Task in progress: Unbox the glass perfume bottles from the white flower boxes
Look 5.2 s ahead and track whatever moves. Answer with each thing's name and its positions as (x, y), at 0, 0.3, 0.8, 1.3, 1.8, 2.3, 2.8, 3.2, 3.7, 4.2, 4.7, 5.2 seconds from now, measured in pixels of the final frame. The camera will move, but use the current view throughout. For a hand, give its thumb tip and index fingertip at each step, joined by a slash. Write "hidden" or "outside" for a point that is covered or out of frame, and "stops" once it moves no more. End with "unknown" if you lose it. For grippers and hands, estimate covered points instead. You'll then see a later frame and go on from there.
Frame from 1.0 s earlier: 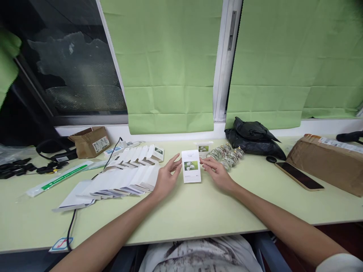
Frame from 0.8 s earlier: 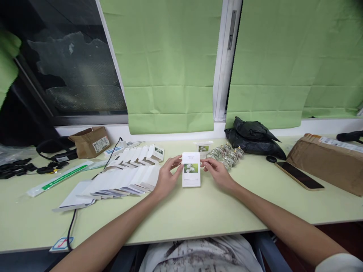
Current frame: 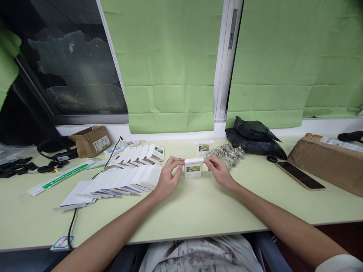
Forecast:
white flower-print box: (193, 168) (194, 168) (193, 170) (194, 169) (194, 169) (194, 170) (195, 169) (193, 168) (182, 149) stops
white flower-print box: (152, 176) (152, 176) (152, 176) (152, 176) (152, 176) (152, 176) (152, 176) (152, 176) (152, 176) (152, 176) (164, 177) (176, 178)
left hand: (182, 167)/(187, 166) (182, 164)/(187, 167) (185, 166)/(188, 164) (188, 170)/(190, 170) (191, 173)/(185, 158) (190, 171)/(182, 157) (191, 173)/(181, 158) (188, 172)/(185, 165) (179, 154)/(176, 149) (183, 147)/(181, 145) (171, 172)/(167, 166) (179, 179)/(176, 172)
right hand: (206, 161)/(206, 167) (206, 161)/(205, 166) (204, 165)/(201, 162) (202, 168)/(199, 169) (202, 167)/(199, 168) (199, 171)/(199, 158) (200, 169)/(202, 154) (200, 169)/(202, 152) (198, 175)/(199, 170) stops

